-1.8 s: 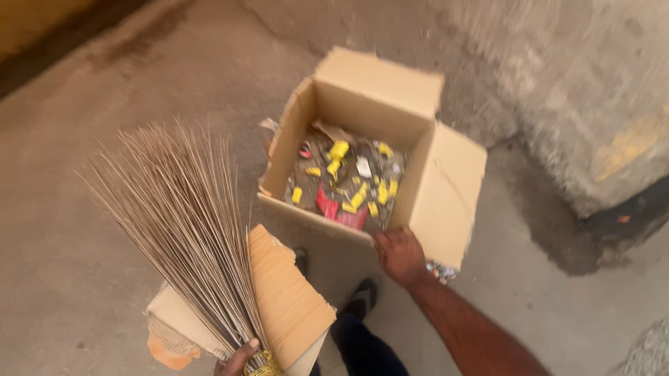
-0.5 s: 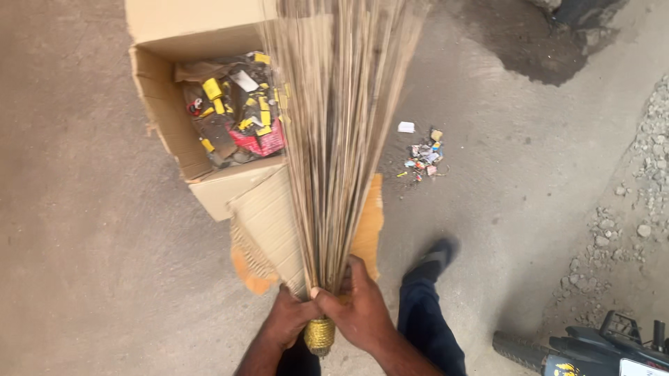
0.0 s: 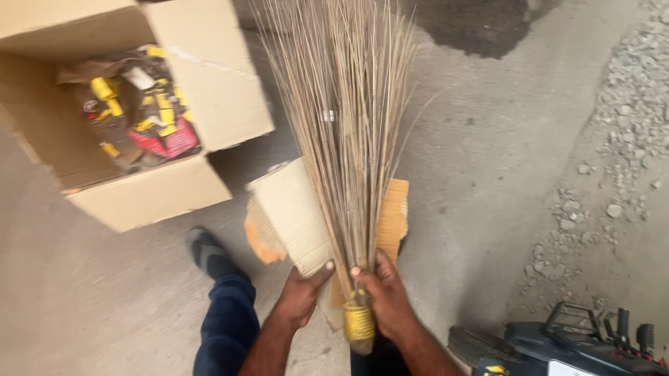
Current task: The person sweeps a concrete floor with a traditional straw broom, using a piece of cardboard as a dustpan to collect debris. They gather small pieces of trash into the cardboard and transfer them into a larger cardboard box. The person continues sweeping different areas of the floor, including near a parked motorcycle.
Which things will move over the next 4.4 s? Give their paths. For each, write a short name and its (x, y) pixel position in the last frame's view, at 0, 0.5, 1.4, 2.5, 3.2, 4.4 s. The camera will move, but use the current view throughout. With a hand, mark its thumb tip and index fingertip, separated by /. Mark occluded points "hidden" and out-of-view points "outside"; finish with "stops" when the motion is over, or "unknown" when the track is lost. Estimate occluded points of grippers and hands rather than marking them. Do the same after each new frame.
straw broom with yellow binding: (347, 172) (473, 151) (421, 136) stops
larger torn beige cardboard piece: (295, 217) (311, 176) (283, 191) (286, 172) (296, 169) (302, 189)
small orange cardboard piece: (389, 221) (355, 200) (403, 176) (358, 149) (353, 149) (352, 165)
pile of wrappers and paper scraps: (355, 144) (355, 144) (355, 144) (337, 157) (332, 156) (331, 177)
left hand: (332, 261)/(329, 249) (329, 210)/(324, 207) (289, 208)/(286, 206) (292, 189)/(288, 185) (300, 180)/(297, 176) (310, 206)/(310, 199)
right hand: (356, 270)/(355, 251) (454, 195)/(471, 192) (420, 188)/(410, 183) (367, 157)/(368, 142) (364, 152)/(364, 143) (365, 165)/(361, 157)

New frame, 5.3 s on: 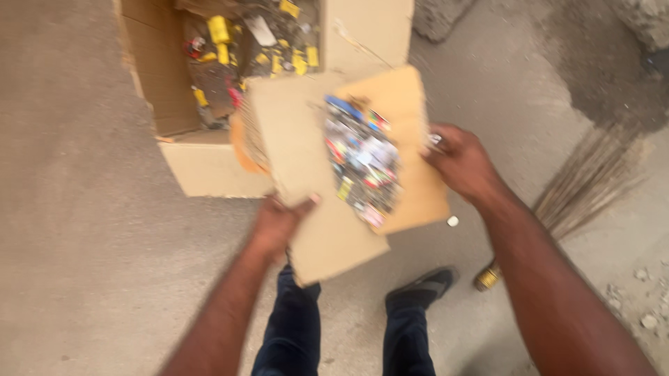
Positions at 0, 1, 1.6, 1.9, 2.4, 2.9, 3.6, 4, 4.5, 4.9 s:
larger torn beige cardboard piece: (308, 178) (354, 222) (360, 186) (357, 193) (368, 189) (368, 185) (371, 191) (398, 213) (337, 171) (228, 136)
small orange cardboard piece: (402, 146) (455, 256) (440, 206) (481, 243) (475, 206) (465, 152) (423, 185) (462, 210) (441, 156) (325, 109)
left hand: (316, 198)/(311, 193) (353, 255)/(345, 248) (360, 212)/(351, 209) (359, 219)/(351, 215) (374, 216)/(368, 209) (372, 208)/(365, 202) (380, 216)/(376, 212) (405, 239)/(400, 235) (349, 206)/(343, 196) (229, 144)/(225, 145)
right hand: (421, 151)/(417, 133) (464, 272)/(470, 264) (442, 226)/(450, 220) (491, 251)/(497, 245) (481, 220)/(488, 207) (477, 141)/(476, 134) (438, 190)/(437, 180) (478, 216)/(481, 202) (463, 164)/(466, 142) (351, 107)/(355, 83)

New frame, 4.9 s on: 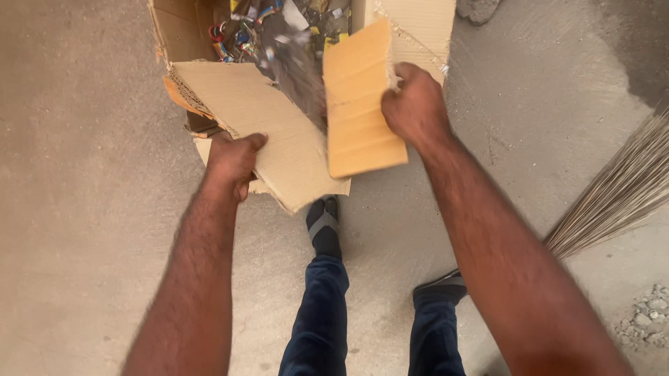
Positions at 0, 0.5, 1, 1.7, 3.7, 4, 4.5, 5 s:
larger torn beige cardboard piece: (261, 131) (380, 222) (404, 235) (404, 237) (408, 238) (409, 240) (398, 215) (389, 181)
small orange cardboard piece: (363, 101) (490, 232) (461, 192) (497, 156) (460, 123) (471, 123) (494, 150) (442, 172)
left hand: (264, 140)/(258, 140) (394, 255)/(392, 254) (417, 265)/(415, 261) (418, 262)/(414, 259) (422, 257)/(418, 254) (422, 260)/(418, 256) (407, 236)/(399, 231) (394, 205)/(388, 200)
right hand: (391, 99)/(396, 72) (496, 248)/(500, 239) (464, 210)/(468, 205) (526, 169)/(525, 159) (481, 120)/(473, 108) (495, 130)/(492, 119) (526, 148)/(524, 140) (463, 179)/(471, 170)

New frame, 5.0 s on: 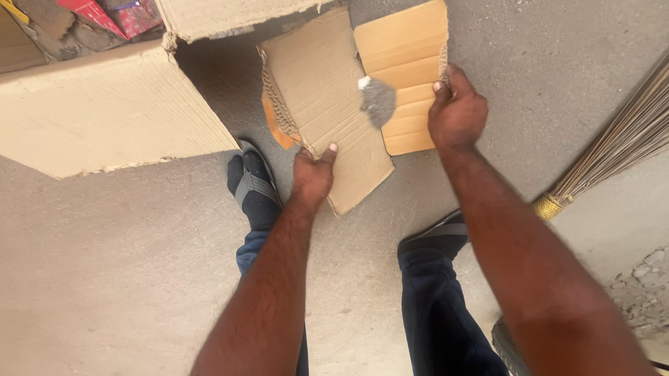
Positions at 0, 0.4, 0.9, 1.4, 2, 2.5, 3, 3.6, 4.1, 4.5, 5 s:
larger torn beige cardboard piece: (324, 110) (337, 120) (225, 142) outside (330, 86) (342, 72) (299, 162) outside outside outside outside
small orange cardboard piece: (406, 78) (430, 93) (428, 59) outside (449, 199) (417, 89) (430, 152) (23, 27) outside (391, 18) outside
left hand: (335, 146)/(330, 140) (340, 158)/(333, 156) (229, 206)/(242, 175) outside (307, 126)/(298, 120) (325, 96)/(320, 87) (290, 200)/(295, 180) outside outside outside outside
right hand: (441, 83)/(452, 65) (457, 99)/(463, 80) (500, 74)/(518, 20) (330, 17)/outside (455, 219)/(462, 216) (425, 113)/(432, 106) (462, 174)/(464, 150) (63, 33)/outside outside (435, 71)/(457, 51) (297, 27)/outside

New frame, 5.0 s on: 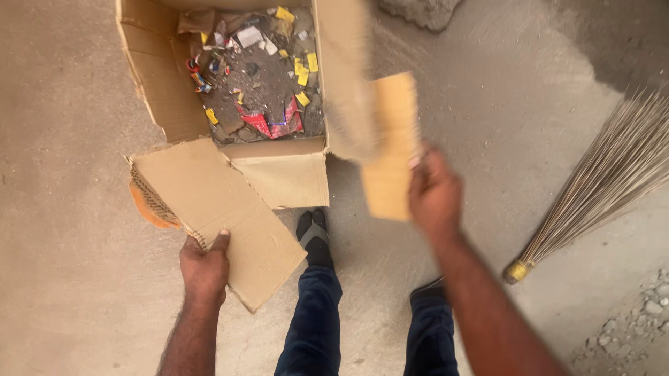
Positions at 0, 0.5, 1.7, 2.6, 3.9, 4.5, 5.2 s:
large open cardboard box: (251, 84) (251, 84) (251, 84) (251, 84) (109, 254) (120, 252) (120, 252)
straw broom with yellow binding: (591, 188) (591, 188) (591, 188) (591, 188) (591, 188) (591, 188) (557, 227)
larger torn beige cardboard piece: (217, 217) (204, 203) (385, 199) (350, 230) (364, 266) (324, 217) (361, 198)
small orange cardboard piece: (392, 146) (414, 148) (370, 266) (382, 282) hidden (357, 262) (368, 238)
left hand: (224, 230)/(216, 222) (216, 219)/(207, 209) (377, 262)/(367, 258) (382, 284)/(374, 281) (318, 273)/(323, 268) (357, 270)/(353, 262) (375, 248)/(367, 241)
right hand: (416, 162)/(415, 142) (433, 164)/(438, 148) (420, 257)/(421, 243) (381, 209)/(375, 201) (160, 235)/(170, 231) (439, 210)/(445, 200) (519, 251)/(542, 258)

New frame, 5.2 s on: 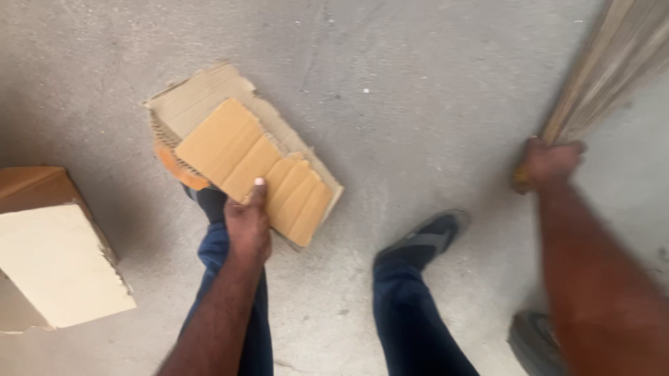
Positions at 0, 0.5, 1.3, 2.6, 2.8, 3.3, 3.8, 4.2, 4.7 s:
straw broom with yellow binding: (591, 84) (479, 134) (339, 165) outside outside outside (521, 244) outside (509, 204)
larger torn beige cardboard piece: (219, 110) (119, 214) (13, 243) outside outside outside outside outside outside
small orange cardboard piece: (254, 170) (194, 276) (88, 300) outside outside outside outside outside outside
left hand: (263, 183)/(260, 174) (199, 287)/(193, 265) (86, 314)/(90, 296) outside outside outside outside outside outside
right hand: (531, 142)/(573, 146) (430, 276)/(439, 254) (376, 256)/(372, 244) outside outside/(370, 367) outside (539, 312)/(526, 305) outside (474, 297)/(471, 290)

